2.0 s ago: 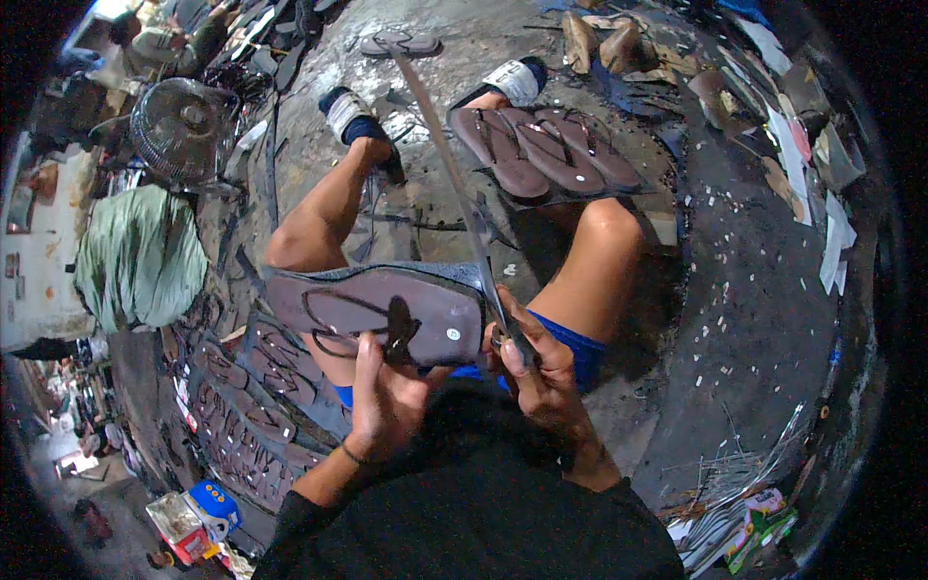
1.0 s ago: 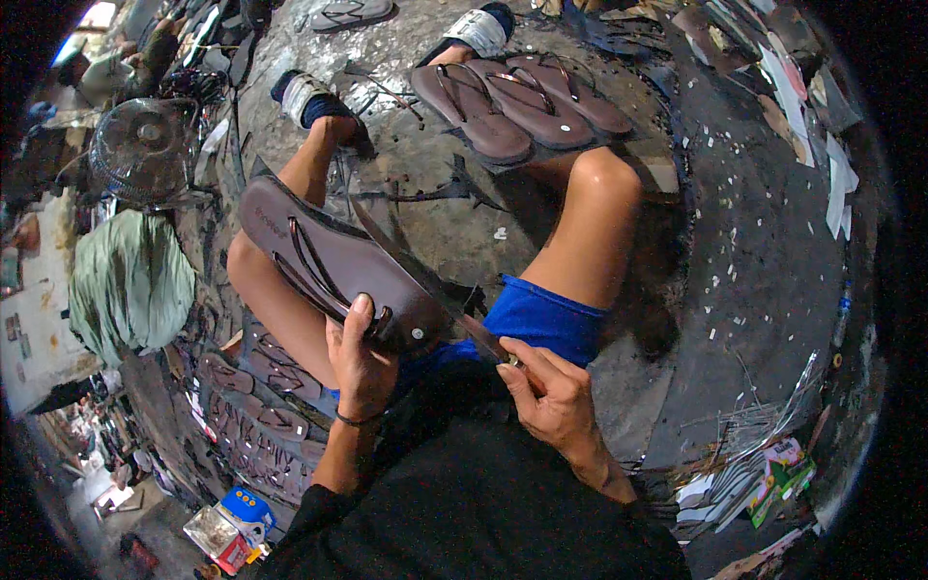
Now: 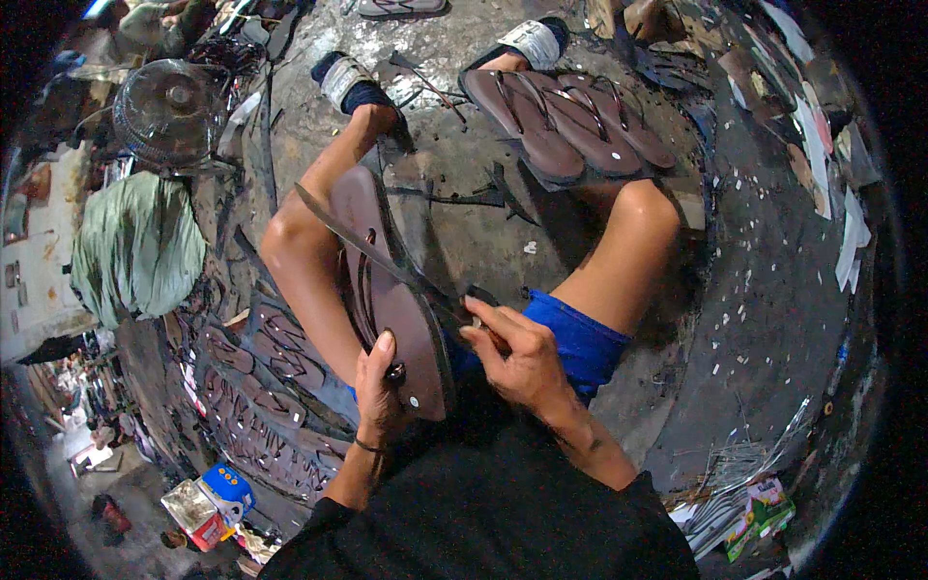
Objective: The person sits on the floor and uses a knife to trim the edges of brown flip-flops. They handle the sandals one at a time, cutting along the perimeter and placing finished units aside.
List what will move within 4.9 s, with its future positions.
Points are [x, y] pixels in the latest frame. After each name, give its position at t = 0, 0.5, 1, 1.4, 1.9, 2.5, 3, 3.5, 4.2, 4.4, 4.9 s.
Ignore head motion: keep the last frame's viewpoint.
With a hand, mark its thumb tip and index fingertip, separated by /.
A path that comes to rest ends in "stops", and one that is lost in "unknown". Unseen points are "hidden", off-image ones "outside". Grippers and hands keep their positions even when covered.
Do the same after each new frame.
long knife with orange handle: [406, 275] [423, 151] [433, 319] [427, 310] [387, 276] [441, 161] [477, 336] [567, 264] [549, 231] [527, 233] [517, 234]
brown flip-flop: [389, 297] [408, 315] [373, 346] [396, 359] [432, 369] [367, 230] [373, 279] [350, 68] outside stops
brown flip-flop: [525, 126] [525, 126] [525, 126] [525, 126] [525, 126] [525, 126] [525, 126] [525, 126] [465, 127] [464, 129] [474, 148]
brown flip-flop: [583, 128] [583, 128] [583, 128] [583, 128] [583, 128] [583, 128] [583, 128] [583, 128] [532, 128] [534, 131] [541, 143]
brown flip-flop: [629, 123] [629, 123] [629, 123] [629, 123] [629, 123] [629, 123] [629, 123] [629, 123] [591, 130] [593, 135] [598, 138]
left hand: [380, 332]/[398, 326] [416, 372]/[409, 345] [300, 252]/[316, 235] [344, 290]/[358, 263] [433, 330]/[442, 291] [364, 254]/[426, 216] [414, 301]/[423, 288] [343, 78]/[377, 76] [469, 133]/[480, 153] [466, 139]/[474, 156] [484, 166]/[492, 173]
right hand: [469, 333]/[471, 302] [432, 203]/[436, 205] [503, 369]/[506, 341] [508, 358]/[516, 323] [482, 307]/[479, 277] [528, 319]/[530, 250] [537, 403]/[544, 372] [565, 306]/[564, 280] [540, 319]/[555, 302] [522, 303]/[537, 289] [513, 265]/[525, 263]

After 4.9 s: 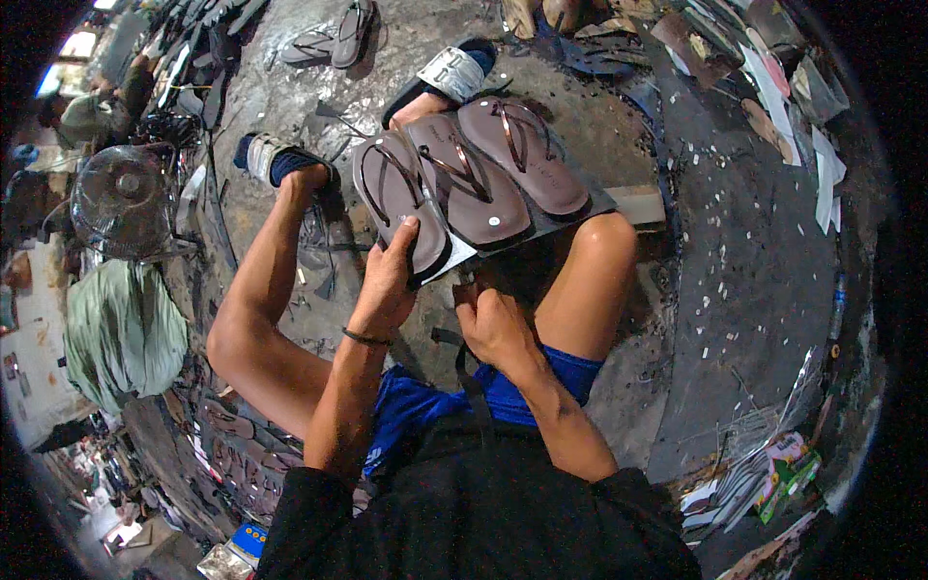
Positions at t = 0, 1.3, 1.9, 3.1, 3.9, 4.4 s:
long knife with orange handle: [463, 275] hidden [502, 240] [371, 385] [360, 388] [305, 383]
brown flip-flop: [397, 203] [380, 253] [307, 345] [308, 444] [333, 434] [368, 434]
brown flip-flop: [526, 158] [518, 139] stops
left hand: [409, 222]/[422, 223] [397, 326]/[380, 297] [181, 408]/[182, 374] [235, 383]/[262, 361] [325, 411]/[331, 378] [374, 416]/[374, 365]
right hand: [464, 308]/[478, 302] [381, 193]/[392, 176] [503, 331]/[499, 301] [452, 427]/[447, 398] [468, 424]/[457, 385] [369, 388]/[365, 352]

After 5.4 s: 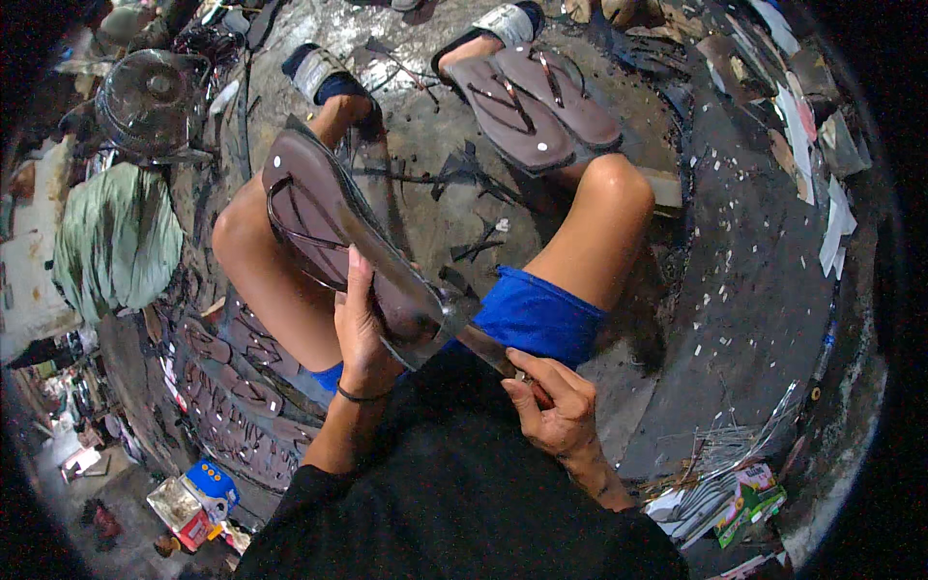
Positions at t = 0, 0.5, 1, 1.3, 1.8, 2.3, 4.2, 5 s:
long knife with orange handle: [442, 315] [374, 279] [352, 248] [404, 152] [408, 234] [378, 296] [398, 189] [471, 330]
brown flip-flop: [345, 239] [342, 250] [335, 253] [362, 271] [328, 296] [346, 332] [334, 275] [344, 257]
left hand: [349, 251]/[384, 247] [353, 281]/[373, 269] [332, 273]/[376, 274] [391, 322]/[395, 309] [248, 217]/[261, 199] [268, 249]/[274, 231] [310, 306]/[322, 271] [339, 245]/[365, 238]
right hand: [508, 380]/[515, 351] [451, 336]/[447, 305] [423, 300]/[421, 254] [411, 186]/[417, 172] [482, 306]/[481, 274] [452, 349]/[452, 320] [469, 320]/[459, 257] [532, 397]/[540, 370]

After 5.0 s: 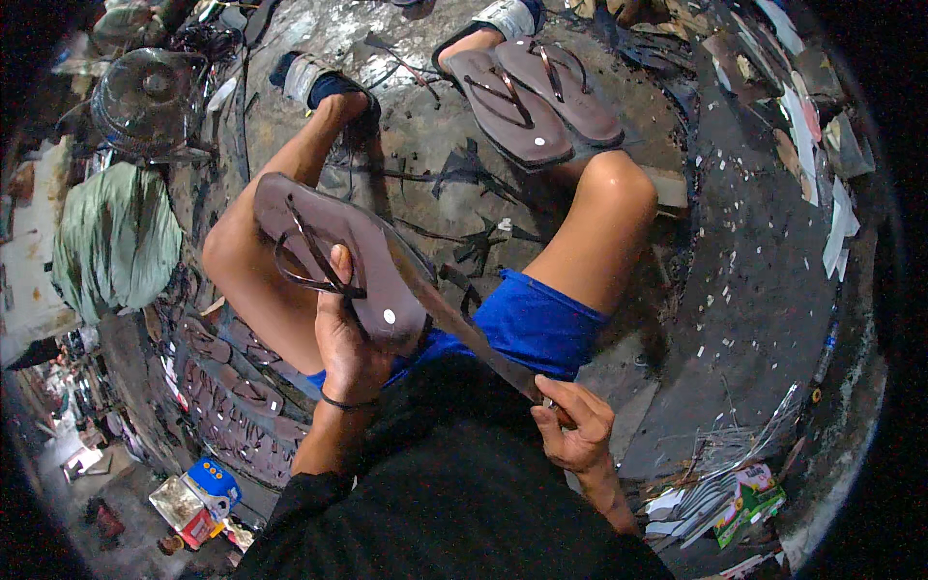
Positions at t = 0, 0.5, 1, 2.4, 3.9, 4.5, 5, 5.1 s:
long knife with orange handle: [471, 336] [401, 303] [675, 224] [653, 204] [515, 194] [504, 186] [489, 160] [486, 155]
brown flip-flop: [341, 261] [345, 292] outside outside stops
brown flip-flop: [508, 106] [508, 106] [508, 106] [454, 60] [454, 77] [471, 76] [468, 85] [469, 88]
brown flip-flop: [563, 91] [563, 91] [563, 91] [514, 58] [522, 90] [526, 96] [521, 99] [524, 103]
left hand: [334, 253]/[361, 244] [361, 311]/[371, 320] [296, 90]/[315, 66] [450, 117]/[457, 125] [454, 112]/[463, 115] [452, 122]/[460, 132] [442, 133]/[451, 139] [445, 135]/[454, 140]
right hand: [533, 404]/[541, 376] [458, 354]/[462, 324] [675, 231]/[659, 229] [636, 225]/[650, 222] [506, 265]/[526, 257] [498, 209]/[515, 212] [479, 155]/[488, 172] [447, 131]/[459, 145]

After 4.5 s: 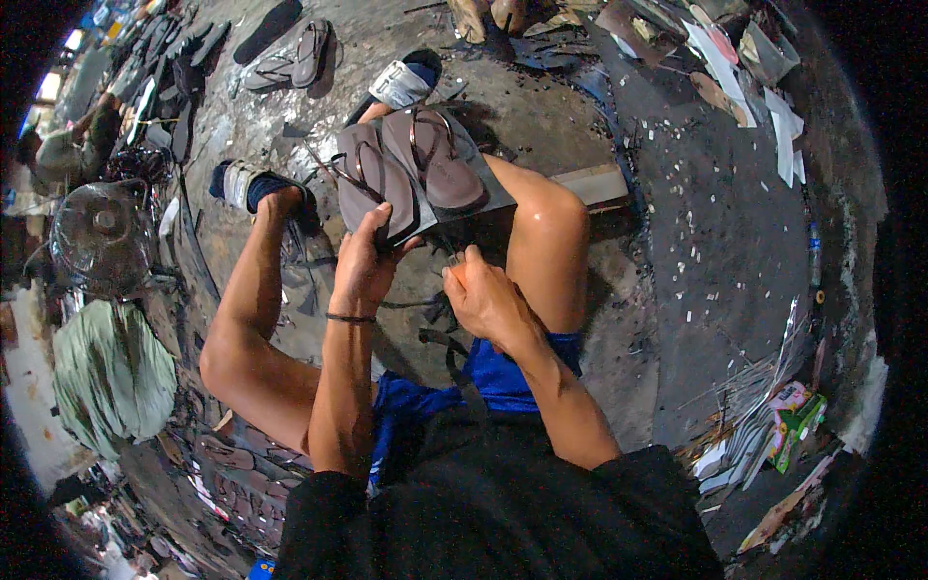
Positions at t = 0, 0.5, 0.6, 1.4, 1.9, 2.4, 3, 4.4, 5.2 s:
long knife with orange handle: [447, 246] [425, 229] [421, 226] [381, 194] [401, 424] [358, 413] [360, 405] [346, 305] [449, 394]
brown flip-flop: [373, 181] [375, 187] [377, 187] [220, 523] [308, 537] [283, 506] [233, 522] [286, 545] [321, 451]
brown flip-flop: [436, 162] [433, 164] [438, 167] [384, 237] stops
left hand: [381, 204]/[391, 209] [376, 216]/[386, 217] [379, 217]/[389, 217] [166, 545]/[142, 514] [237, 428]/[252, 402] [251, 419]/[254, 394] [255, 438]/[241, 388] [366, 515]/[388, 487] [327, 394]/[340, 365]
right hand: [448, 271]/[465, 266] [418, 219]/[432, 231] [382, 206]/[397, 214] [413, 256]/[411, 229] [477, 453]/[468, 428] [441, 440]/[429, 416] [463, 427]/[450, 403] [426, 398]/[397, 345] [525, 425]/[521, 405]

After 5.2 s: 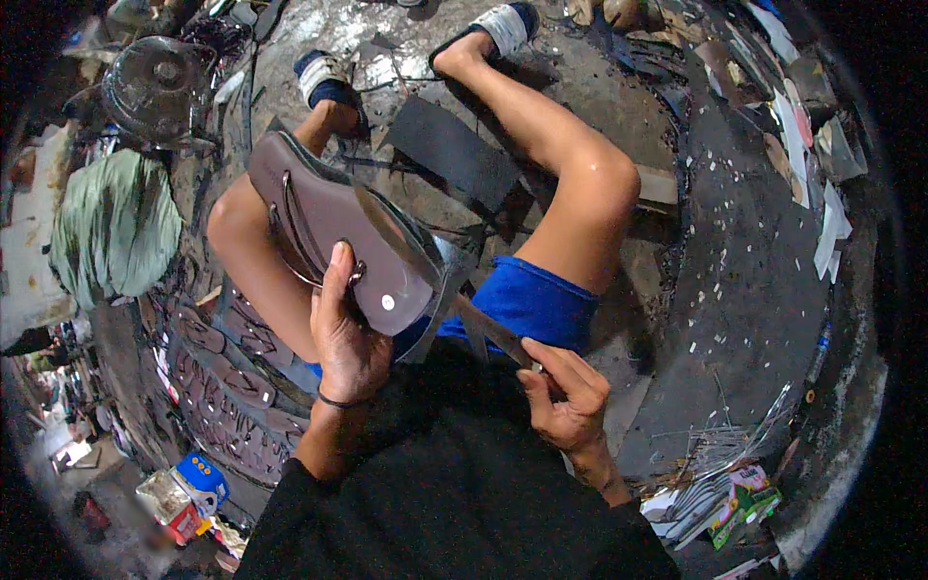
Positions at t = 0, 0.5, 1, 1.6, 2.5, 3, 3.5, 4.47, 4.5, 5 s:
long knife with orange handle: [461, 304] [369, 261] [346, 225] [351, 131] [351, 255] [289, 233] [387, 125] [413, 218] [442, 215] [448, 150]
brown flip-flop: [345, 235] [342, 263] [345, 271] [345, 290] [324, 318] [370, 294] [308, 238] [346, 251] [342, 238] outside
left hand: [344, 249]/[365, 233] [347, 308]/[350, 295] [338, 313]/[359, 297] [329, 236]/[324, 213] [312, 266]/[324, 247] [377, 280]/[383, 233] [301, 217]/[346, 199] [350, 243]/[361, 231] [348, 230]/[359, 218] [312, 123]/[322, 119]
right hand: [526, 365]/[530, 340] [444, 320]/[424, 271] [403, 269]/[398, 237] [375, 199]/[379, 192] [461, 285]/[451, 244] [367, 226]/[357, 200] [464, 268]/[442, 196] [459, 276]/[467, 253] [456, 251]/[463, 232] [463, 167]/[469, 153]

